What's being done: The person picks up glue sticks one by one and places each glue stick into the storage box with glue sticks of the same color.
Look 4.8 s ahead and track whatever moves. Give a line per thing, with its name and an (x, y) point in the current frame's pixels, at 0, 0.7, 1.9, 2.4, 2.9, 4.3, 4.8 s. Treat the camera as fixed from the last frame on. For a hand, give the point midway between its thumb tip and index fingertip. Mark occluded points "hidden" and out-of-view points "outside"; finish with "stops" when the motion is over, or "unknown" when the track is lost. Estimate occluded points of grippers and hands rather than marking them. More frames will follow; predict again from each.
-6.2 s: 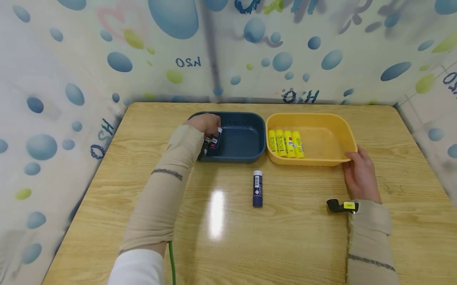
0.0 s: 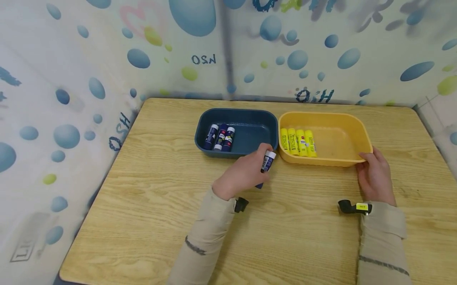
dark blue glue stick with barcode: (265, 169) (254, 159) (242, 137) (236, 128) (238, 129) (235, 137) (237, 138)
left hand: (267, 162) (255, 151) (242, 131) (237, 122) (241, 122) (234, 129) (236, 133)

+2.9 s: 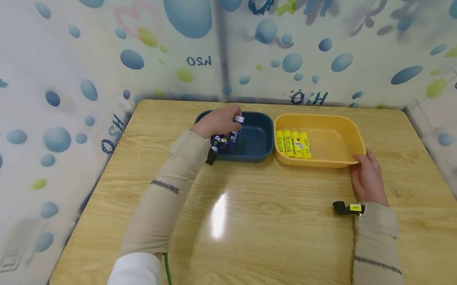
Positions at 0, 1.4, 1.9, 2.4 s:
left hand: (237, 124) (230, 131) (232, 134) unknown

